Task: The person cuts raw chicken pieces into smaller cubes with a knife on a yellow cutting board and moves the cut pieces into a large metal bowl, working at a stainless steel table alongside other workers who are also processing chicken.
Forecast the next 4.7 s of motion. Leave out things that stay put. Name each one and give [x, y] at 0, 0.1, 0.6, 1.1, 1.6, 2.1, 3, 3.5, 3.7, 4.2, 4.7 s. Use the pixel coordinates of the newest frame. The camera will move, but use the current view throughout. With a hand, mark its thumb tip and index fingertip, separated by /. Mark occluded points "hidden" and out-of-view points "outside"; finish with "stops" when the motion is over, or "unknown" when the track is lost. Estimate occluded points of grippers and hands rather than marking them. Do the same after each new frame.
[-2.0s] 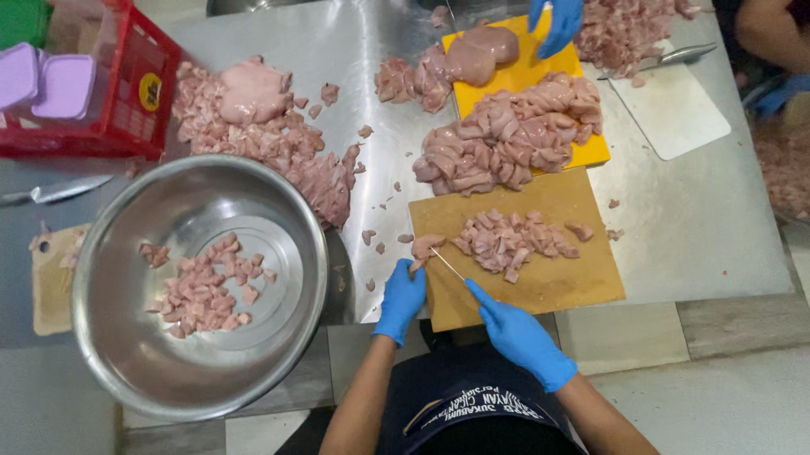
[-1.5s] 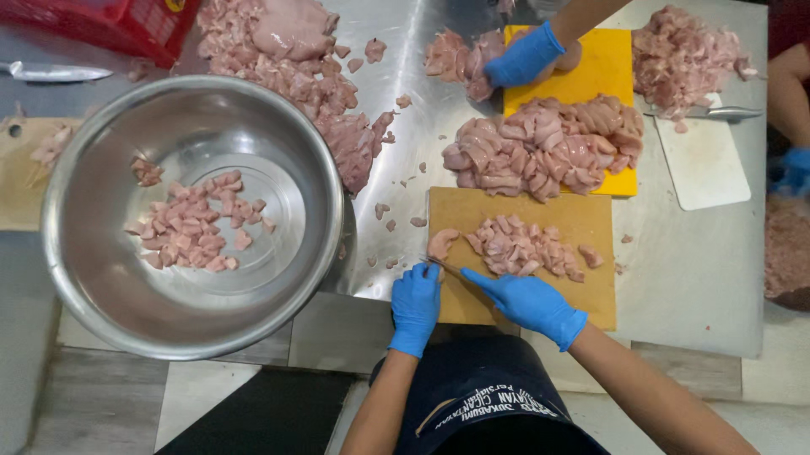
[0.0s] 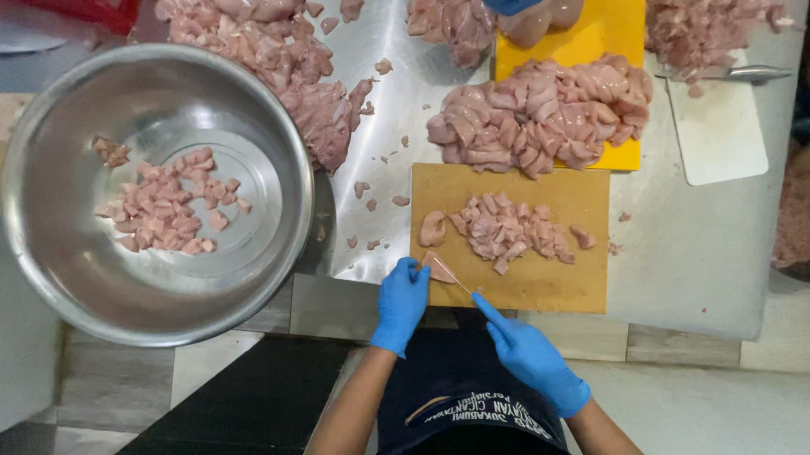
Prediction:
kitchen knife: [461, 286] [453, 284] [443, 278] [496, 302] [471, 290] [517, 286] [467, 276] [495, 281] [532, 258] [505, 286] [479, 281]
small raw chicken piece: [439, 269] [438, 266] [431, 263] [436, 268] [436, 268] [450, 269] [451, 276] [450, 251] [467, 245] [442, 281] [451, 260]
left hand: [426, 268]/[413, 263] [428, 267]/[416, 264] [424, 260]/[417, 268] [420, 265]/[408, 254] [422, 288]/[423, 273] [447, 266]/[446, 258] [454, 266]/[454, 259] [456, 255]/[453, 247] [470, 246]/[468, 236] [439, 287]/[438, 269] [450, 279]/[443, 250]
right hand: [491, 329]/[479, 292] [484, 324]/[470, 288] [471, 304]/[451, 273] [540, 338]/[514, 301] [500, 321]/[482, 291] [535, 330]/[530, 293] [480, 323]/[480, 287] [502, 324]/[500, 286] [535, 309]/[543, 275] [517, 333]/[520, 297] [490, 331]/[489, 294]

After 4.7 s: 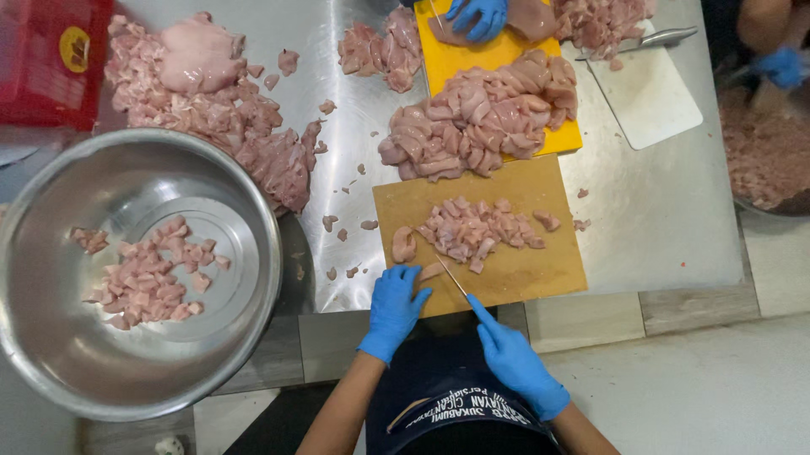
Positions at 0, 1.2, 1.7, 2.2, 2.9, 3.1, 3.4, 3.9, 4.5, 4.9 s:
kitchen knife: [458, 286] [450, 292] [440, 291] [457, 280] [430, 296] [465, 276] [461, 275] [429, 274] [425, 269] [434, 278]
raw chicken strip: [402, 244] [402, 244] [402, 244] [402, 244] [410, 238] [407, 251] [406, 252] [409, 255] stops
left hand: [432, 290]/[420, 264] [426, 289]/[417, 274] [427, 285]/[425, 279] [426, 284]/[423, 279] [415, 240]/[403, 234] [413, 247]/[399, 244] [414, 256]/[407, 251] [406, 260]/[399, 253] stops
right hand: [479, 331]/[471, 295] [468, 338]/[462, 301] [457, 337]/[452, 299] [473, 326]/[469, 292] [457, 335]/[448, 302] [481, 321]/[478, 288] [480, 323]/[477, 289] [449, 316]/[442, 280] [448, 309]/[438, 274] [456, 319]/[446, 284]

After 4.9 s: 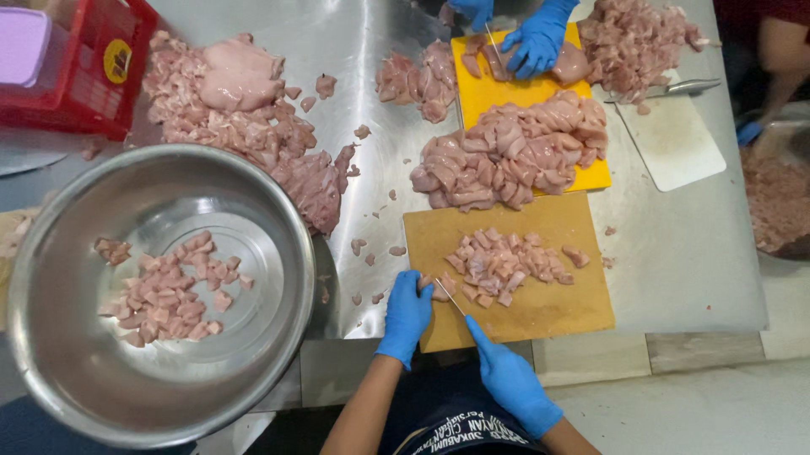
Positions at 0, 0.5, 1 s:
kitchen knife: [457, 306] [466, 299] [484, 306]
left hand: [430, 286]/[419, 280] [422, 297]/[413, 297] [442, 305]/[435, 273]
right hand: [478, 350]/[469, 313] [486, 341]/[480, 305] [502, 354]/[499, 321]

